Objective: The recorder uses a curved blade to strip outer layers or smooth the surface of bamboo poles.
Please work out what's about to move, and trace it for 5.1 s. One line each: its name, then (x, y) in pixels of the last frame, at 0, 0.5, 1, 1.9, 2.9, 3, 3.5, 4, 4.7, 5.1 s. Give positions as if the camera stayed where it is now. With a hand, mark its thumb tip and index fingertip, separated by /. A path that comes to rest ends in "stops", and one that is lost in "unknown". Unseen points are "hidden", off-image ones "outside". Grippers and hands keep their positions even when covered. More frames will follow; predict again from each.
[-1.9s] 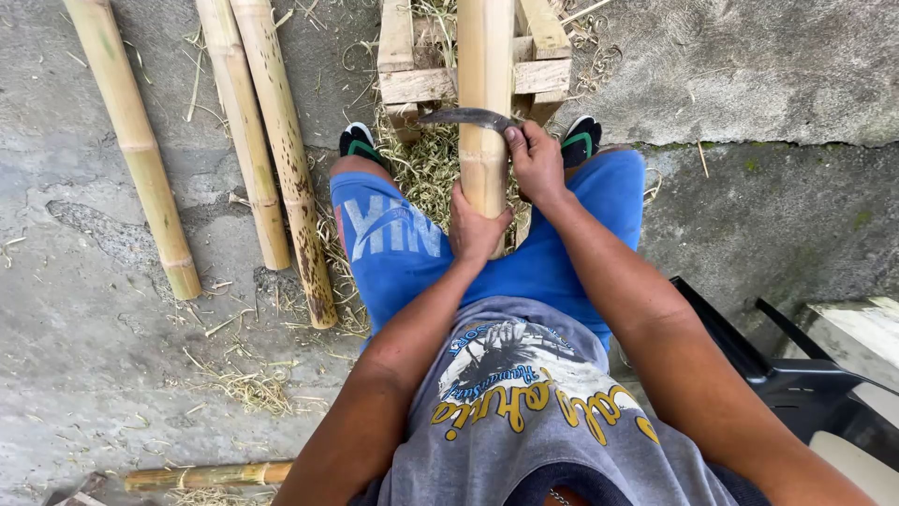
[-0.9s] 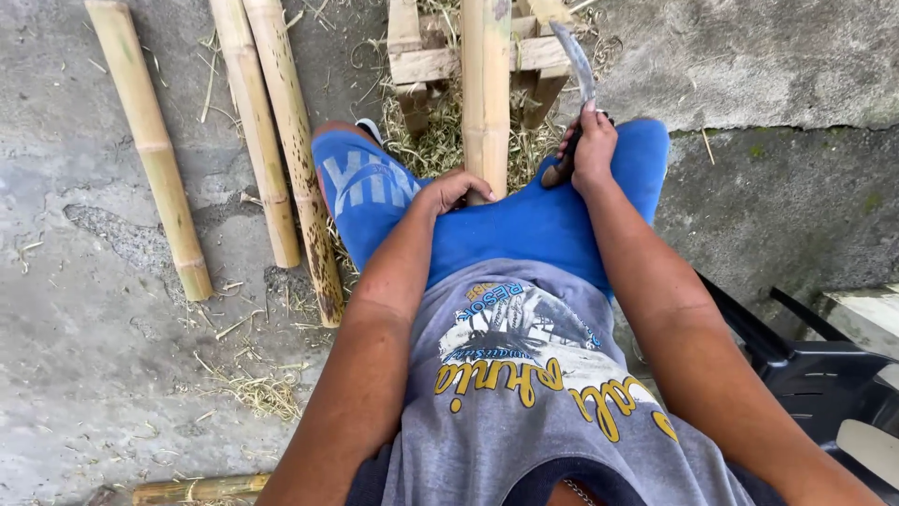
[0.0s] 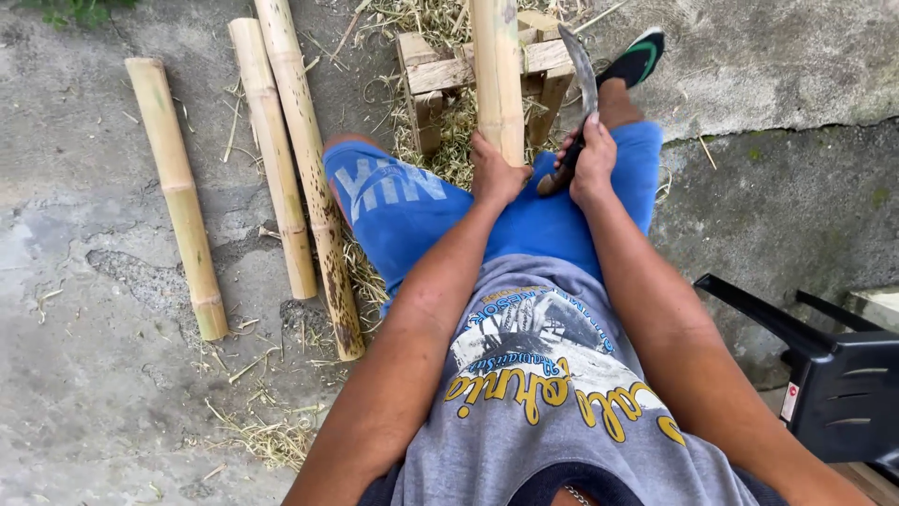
curved blade with dark handle: (589, 98) (581, 93) (536, 84) hidden (522, 132) (524, 141) (522, 39) (520, 30) (517, 18) (519, 59)
left hand: (531, 169)/(474, 128) (527, 162)/(469, 121) (515, 106)/(495, 70) (471, 0)/(466, 17) (492, 132)/(486, 135) (491, 137)/(487, 139) (488, 39)/(479, 38) unknown
right hand: (597, 111)/(579, 128) (593, 108)/(577, 125) (555, 81)/(557, 101) outside (530, 133)/(543, 137) (532, 139)/(543, 140) (533, 40)/(544, 59) outside (522, 20)/(543, 28) (522, 63)/(548, 72)

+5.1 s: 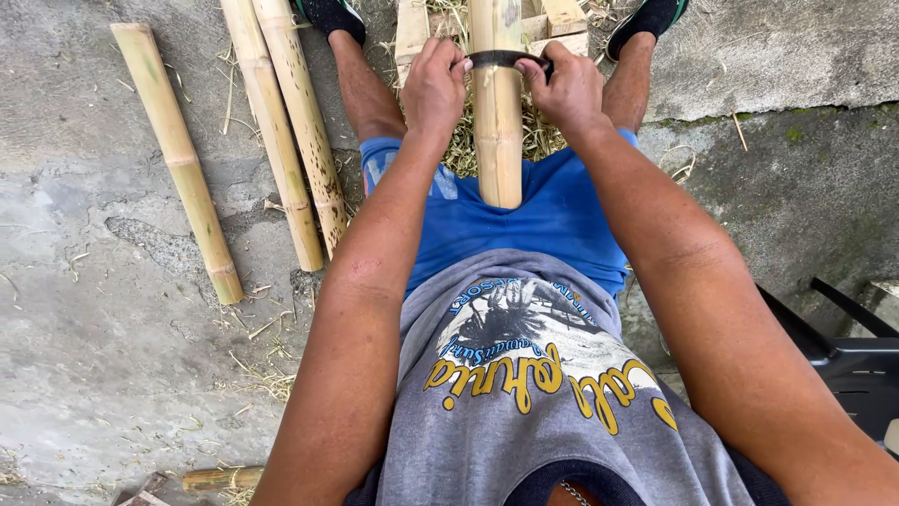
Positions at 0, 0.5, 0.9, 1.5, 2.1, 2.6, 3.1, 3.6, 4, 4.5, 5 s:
curved blade with dark handle: (513, 58) (517, 130) (510, 136) outside (512, 37) (514, 8) outside outside outside (511, 1) outside
left hand: (467, 61)/(458, 65) (474, 131)/(466, 133) (468, 143)/(463, 143) outside (453, 1)/(453, 8) outside outside outside outside outside outside
right hand: (516, 62)/(547, 71) (520, 134)/(546, 141) (520, 139)/(540, 142) outside (546, 40)/(545, 17) outside outside outside outside outside outside

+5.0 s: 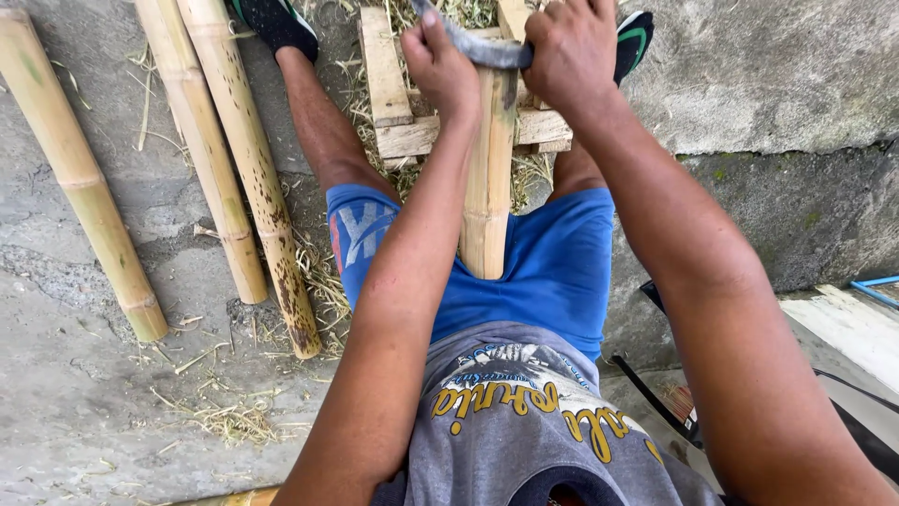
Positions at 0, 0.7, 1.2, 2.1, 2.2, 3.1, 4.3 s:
curved blade with dark handle: (503, 55) (507, 60) (504, 112) (510, 34) (499, 75) (509, 26) (502, 56)
left hand: (427, 12)/(442, 28) (441, 10)/(451, 27) (448, 73)/(451, 85) outside (448, 31)/(449, 45) outside (443, 21)/(443, 37)
right hand: (545, 46)/(544, 42) (544, 59)/(539, 53) (534, 98)/(537, 98) (526, 43)/(528, 33) (532, 71)/(527, 69) (530, 39)/(527, 26) (538, 56)/(535, 50)

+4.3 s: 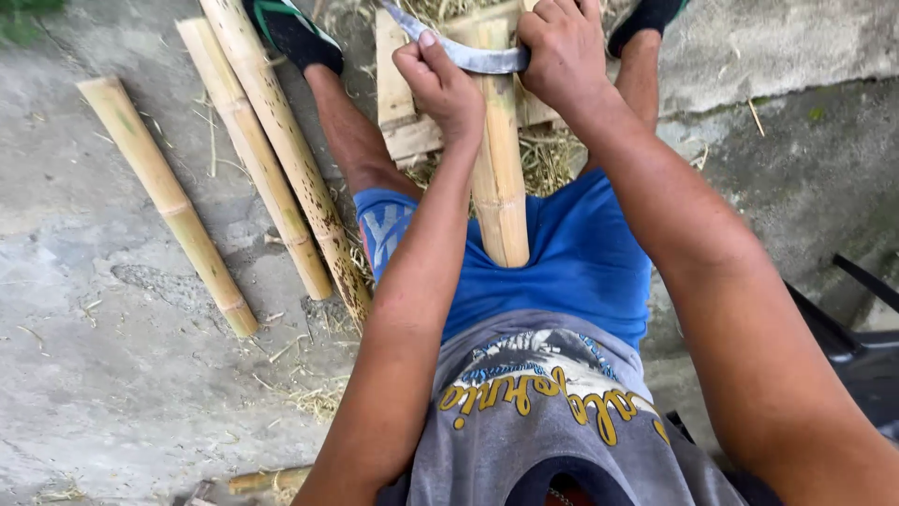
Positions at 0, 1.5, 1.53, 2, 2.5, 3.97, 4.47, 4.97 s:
curved blade with dark handle: (499, 60) (504, 2) (503, 5) (505, 119) (504, 15) (500, 91) (508, 2) (525, 39)
left hand: (429, 42)/(434, 55) outside outside (454, 101)/(448, 96) outside (461, 69)/(457, 73) outside outside/(428, 18)
right hand: (540, 50)/(534, 45) (541, 13)/(534, 1) (542, 11)/outside (533, 101)/(536, 98) (515, 26)/(521, 12) (517, 84)/(520, 73) unknown

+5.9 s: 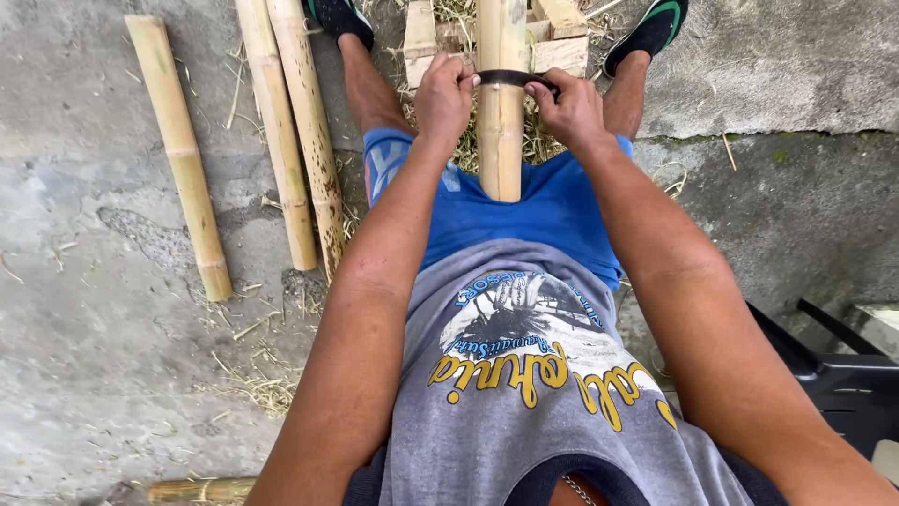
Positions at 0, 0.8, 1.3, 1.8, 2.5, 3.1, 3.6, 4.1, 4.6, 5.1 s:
curved blade with dark handle: (520, 79) (512, 154) (508, 29) outside (508, 126) (511, 61) outside (511, 113) (543, 112) (605, 109)
left hand: (474, 71)/(465, 74) (474, 160)/(465, 160) (466, 21)/(456, 20) (453, 1)/(447, 10) (469, 126)/(459, 126) (473, 59)/(462, 63) unknown
right hand: (529, 80)/(542, 89) (527, 152)/(539, 163) (526, 31)/(534, 55) outside (525, 127)/(537, 136) (527, 59)/(541, 78) outside/(542, 17) (523, 112)/(536, 124) (556, 135)/(557, 157) (620, 128)/(594, 153)

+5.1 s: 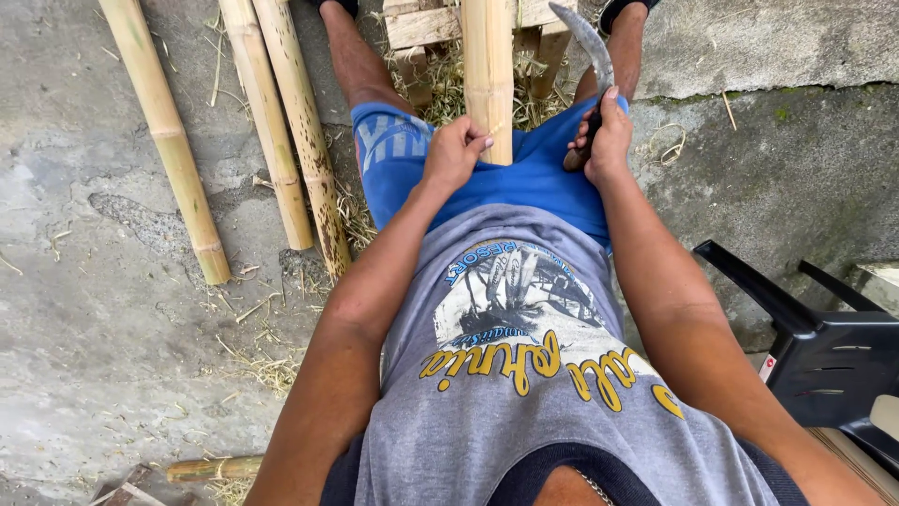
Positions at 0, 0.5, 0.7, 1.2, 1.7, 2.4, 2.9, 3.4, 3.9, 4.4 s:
thick bamboo pole: (487, 51) (487, 51) (487, 51) (488, 46) (501, 20) (478, 58) (476, 58) (486, 52) (485, 37) (480, 82)
curved blade with dark handle: (601, 67) (599, 62) (599, 69) (601, 65) (639, 32) (614, 54) (638, 39) (599, 33) (608, 21) (605, 78)
left hand: (489, 140)/(478, 140) (464, 94)/(443, 72) (495, 148)/(476, 151) (515, 125)/(477, 104) (528, 91)/(473, 58) (503, 137)/(449, 104) (482, 140)/(462, 101) (501, 135)/(455, 78) (494, 30)/outside (481, 137)/(451, 106)
right hand: (617, 87)/(592, 116) (614, 82)/(588, 110) (613, 84)/(587, 112) (615, 80)/(588, 109) (653, 62)/(616, 87) (632, 80)/(598, 106) (647, 62)/(610, 89) (622, 45)/(585, 73) (626, 38)/(589, 68) (619, 95)/(587, 117)

